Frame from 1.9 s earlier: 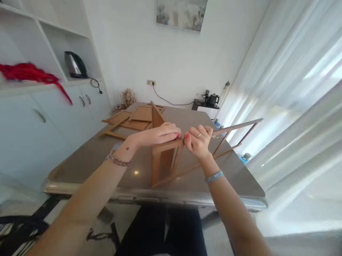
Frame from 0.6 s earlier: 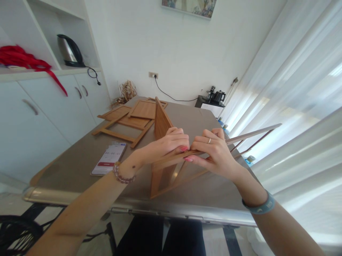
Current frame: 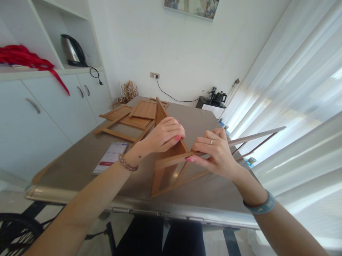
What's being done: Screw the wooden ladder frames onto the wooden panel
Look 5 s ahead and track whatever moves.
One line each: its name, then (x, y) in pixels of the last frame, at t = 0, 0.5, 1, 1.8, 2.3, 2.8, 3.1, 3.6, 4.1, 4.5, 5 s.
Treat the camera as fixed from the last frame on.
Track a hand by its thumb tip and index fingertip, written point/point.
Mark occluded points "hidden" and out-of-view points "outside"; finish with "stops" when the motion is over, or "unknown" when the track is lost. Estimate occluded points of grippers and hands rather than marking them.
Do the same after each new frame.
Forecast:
wooden ladder frame: (219, 156) (217, 156) (218, 156) (224, 160) (224, 161) (219, 159) (215, 159) (206, 158) (201, 156) stops
wooden shelf panel: (166, 130) (164, 129) (164, 128) (163, 131) (165, 130) (164, 130) (163, 130) (161, 127) stops
metal hex key: hidden hidden hidden hidden hidden (240, 161) (202, 162) (199, 164) (198, 164) (196, 163) (195, 162)
left hand: (182, 140)/(181, 143) (183, 142)/(177, 145) (184, 145)/(180, 148) (186, 150)/(179, 151) (182, 163)/(179, 151) (182, 162)/(179, 152) (184, 162)/(179, 152) (184, 162)/(179, 152) (185, 164)/(178, 152) (186, 164)/(177, 151) (189, 163)/(179, 152)
right hand: (187, 158)/(194, 156) (188, 160)/(195, 157) (188, 158)/(197, 156) (188, 159)/(196, 155) (187, 160)/(193, 156) (232, 167)/(250, 158) (203, 169)/(204, 170) (195, 169)/(198, 170) (195, 169)/(192, 171) (196, 169)/(190, 173) (197, 166)/(196, 174)

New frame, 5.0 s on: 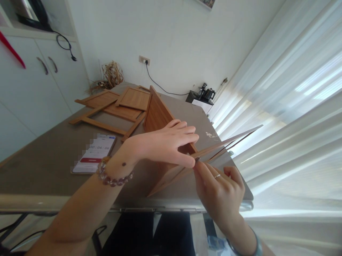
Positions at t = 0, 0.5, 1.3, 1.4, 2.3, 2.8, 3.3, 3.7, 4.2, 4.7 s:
metal hex key: (198, 161) (203, 163) (200, 161) (201, 162) (198, 162) (197, 165) (193, 166) (200, 162) stops
right hand: (201, 165)/(198, 173) (204, 168)/(202, 171) (207, 160)/(207, 163) (204, 162)/(206, 166) (200, 162)/(186, 180) (196, 164)/(199, 167) (200, 163)/(199, 168) (204, 162)/(198, 177) (206, 159)/(198, 168) (205, 164)/(206, 173)

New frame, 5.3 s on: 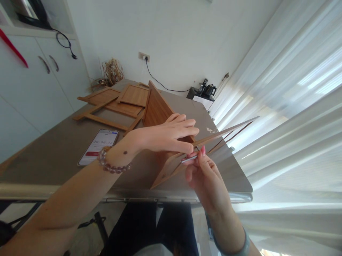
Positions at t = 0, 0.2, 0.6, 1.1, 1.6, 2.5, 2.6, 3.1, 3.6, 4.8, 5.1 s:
wooden ladder frame: (205, 144) (205, 144) (206, 144) (206, 145) (206, 145) (207, 144) (206, 144) (208, 145) (210, 146) stops
metal hex key: (192, 158) (190, 158) (191, 158) (200, 151) (200, 152) (198, 150) (198, 151) (191, 158) (190, 161) (200, 153) (198, 152)
right hand: (201, 148)/(186, 163) (196, 151)/(194, 160) (198, 153)/(197, 158) (206, 148)/(199, 164) (207, 149)/(195, 159) (202, 156)/(205, 169) (198, 155)/(199, 168) (195, 155)/(199, 159) (200, 152)/(202, 156) (202, 155)/(204, 157) (199, 153)/(194, 166)

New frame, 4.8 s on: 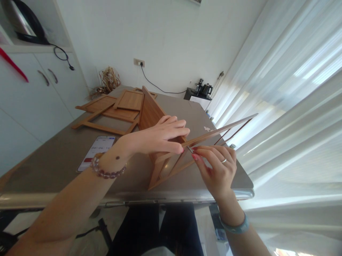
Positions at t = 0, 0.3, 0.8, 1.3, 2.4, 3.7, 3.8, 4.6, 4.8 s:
metal hex key: (191, 151) (189, 150) (185, 158) (182, 159) (198, 146) (188, 149) stops
right hand: (193, 152)/(196, 155) (190, 151)/(186, 164) (191, 146)/(176, 160) (188, 155)/(186, 156) (196, 145)/(202, 165) (188, 153)/(188, 157) (187, 153)/(187, 163) (180, 158)/(192, 160) (186, 159)/(194, 162)

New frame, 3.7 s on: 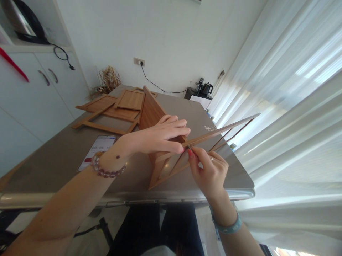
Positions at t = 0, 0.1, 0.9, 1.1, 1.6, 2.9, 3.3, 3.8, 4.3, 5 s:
wooden ladder frame: (203, 144) (203, 144) (203, 144) (203, 142) (204, 143) (204, 143) (205, 144) (208, 144) (209, 145) (216, 145)
metal hex key: (190, 149) (190, 149) (191, 151) (190, 149) (190, 149) (201, 150) (198, 151) (198, 151) (198, 151) hidden
right hand: (190, 153)/(189, 157) (189, 153)/(188, 163) (182, 158)/(194, 160) (187, 159)/(195, 162) (193, 152)/(195, 162) (196, 151)/(190, 162) (228, 144)/(221, 147) (188, 155)/(192, 145) (187, 158)/(190, 145) (181, 139)/(188, 148)

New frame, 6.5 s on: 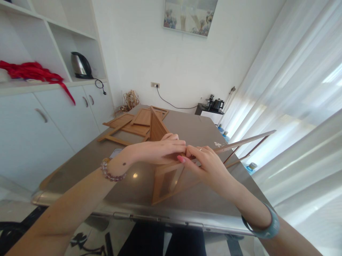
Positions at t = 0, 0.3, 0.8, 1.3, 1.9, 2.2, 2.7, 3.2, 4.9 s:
wooden ladder frame: (215, 161) (214, 161) (214, 160) (212, 159) (206, 158) (203, 157) (200, 159) (198, 160) (188, 148)
left hand: (182, 160)/(179, 161) (181, 160)/(178, 160) (183, 156)/(177, 162) (175, 171)/(175, 162) (175, 172)/(177, 163) (175, 172)/(176, 163) (177, 171)/(177, 163) (178, 171)/(178, 163) (183, 160)/(191, 161)
right hand: (178, 157)/(190, 164) (177, 157)/(190, 164) (177, 159)/(190, 165) (177, 160)/(190, 165) (193, 172)/(197, 171) (190, 172)/(192, 181) (186, 171)/(194, 171) (188, 176)/(193, 178) unknown

